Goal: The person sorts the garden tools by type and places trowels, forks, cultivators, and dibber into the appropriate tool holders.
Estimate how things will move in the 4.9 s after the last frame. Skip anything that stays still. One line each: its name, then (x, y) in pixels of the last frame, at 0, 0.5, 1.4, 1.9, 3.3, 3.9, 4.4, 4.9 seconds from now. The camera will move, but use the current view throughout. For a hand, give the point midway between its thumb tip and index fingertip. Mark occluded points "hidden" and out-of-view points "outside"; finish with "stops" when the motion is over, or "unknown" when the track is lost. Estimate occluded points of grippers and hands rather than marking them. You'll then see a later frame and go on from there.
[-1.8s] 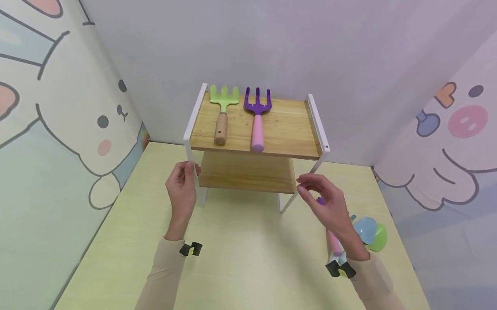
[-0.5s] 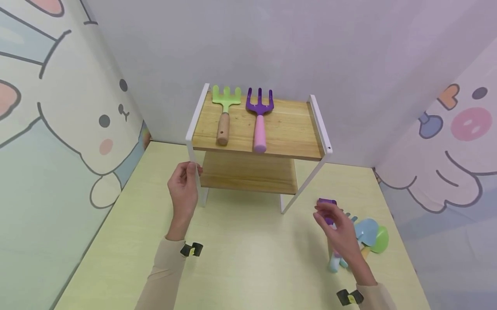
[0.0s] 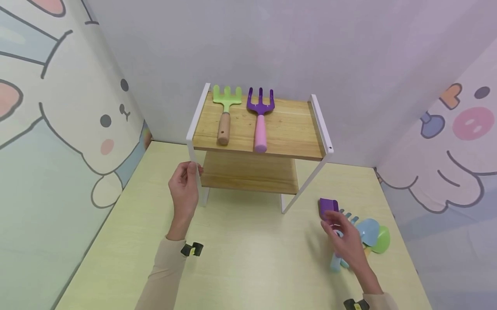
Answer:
purple shovel with pink handle: (332, 226) (332, 226) (332, 227) (330, 229) (329, 234) (323, 237) (313, 234) (303, 227)
right hand: (326, 222) (333, 229) (337, 239) (336, 240) (335, 253) (328, 256) (319, 251) (308, 244)

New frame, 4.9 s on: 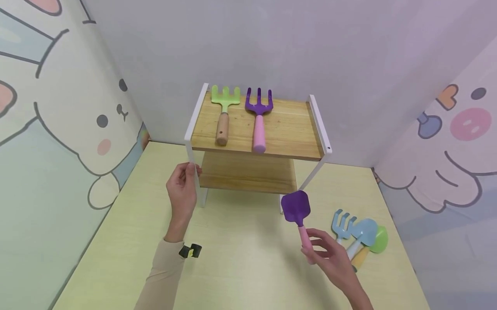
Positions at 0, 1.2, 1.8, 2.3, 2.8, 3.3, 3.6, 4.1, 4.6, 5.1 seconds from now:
purple shovel with pink handle: (301, 226) (277, 202) (268, 191) (259, 182) (252, 174) (246, 168) (243, 166) (235, 163) (231, 160) (228, 159)
right hand: (307, 244) (281, 223) (270, 211) (261, 200) (252, 190) (245, 182) (240, 179) (232, 172) (227, 167) (224, 164)

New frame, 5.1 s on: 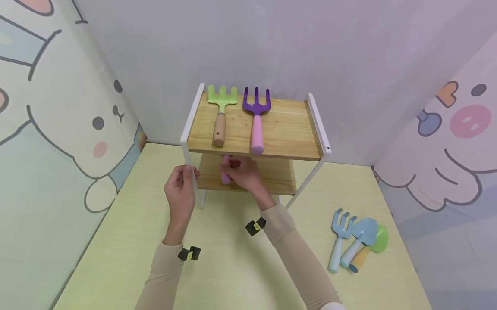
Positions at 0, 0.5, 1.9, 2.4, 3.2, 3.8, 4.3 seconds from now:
right hand: (222, 165) (218, 167) (240, 176) (251, 184) (270, 197) (284, 208) (298, 216)

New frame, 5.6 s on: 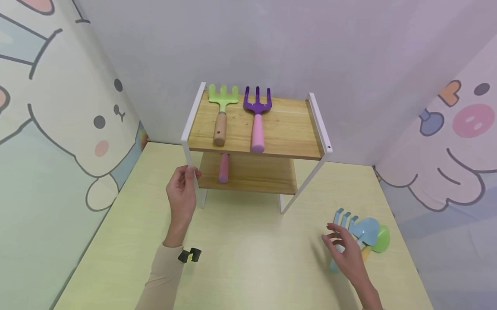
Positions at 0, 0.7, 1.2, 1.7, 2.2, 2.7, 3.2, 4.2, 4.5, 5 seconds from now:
light blue garden fork: (340, 239) (340, 239) (340, 238) (336, 236) (335, 237) (339, 234) (342, 230) (345, 217) (346, 214) (348, 209)
right hand: (328, 235) (339, 244) (341, 249) (337, 247) (336, 248) (341, 247) (344, 242) (347, 230) (348, 228) (351, 227)

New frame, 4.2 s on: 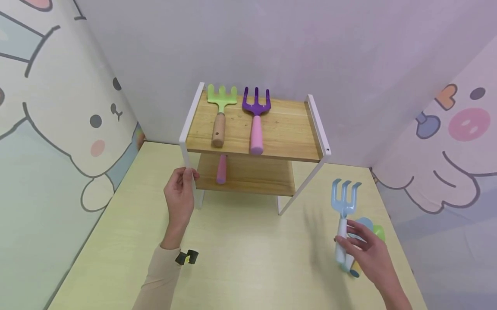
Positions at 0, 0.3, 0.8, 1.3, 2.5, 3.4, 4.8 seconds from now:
light blue garden fork: (343, 220) (345, 217) (347, 212) (349, 205) (322, 170) (312, 146) (300, 132)
right hand: (344, 232) (346, 230) (349, 229) (351, 225) (325, 191) (316, 164) (300, 139)

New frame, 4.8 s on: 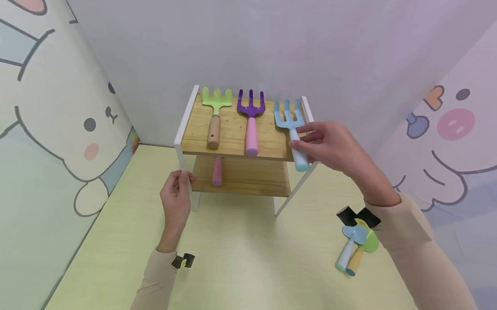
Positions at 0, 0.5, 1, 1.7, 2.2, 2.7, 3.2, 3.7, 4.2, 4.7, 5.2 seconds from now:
light blue garden fork: (294, 133) (290, 126) (286, 122) stops
right hand: (294, 140) (291, 130) (289, 126) (299, 124) (313, 131) (327, 143) (335, 163) (337, 180) (336, 195) (334, 204) (335, 214)

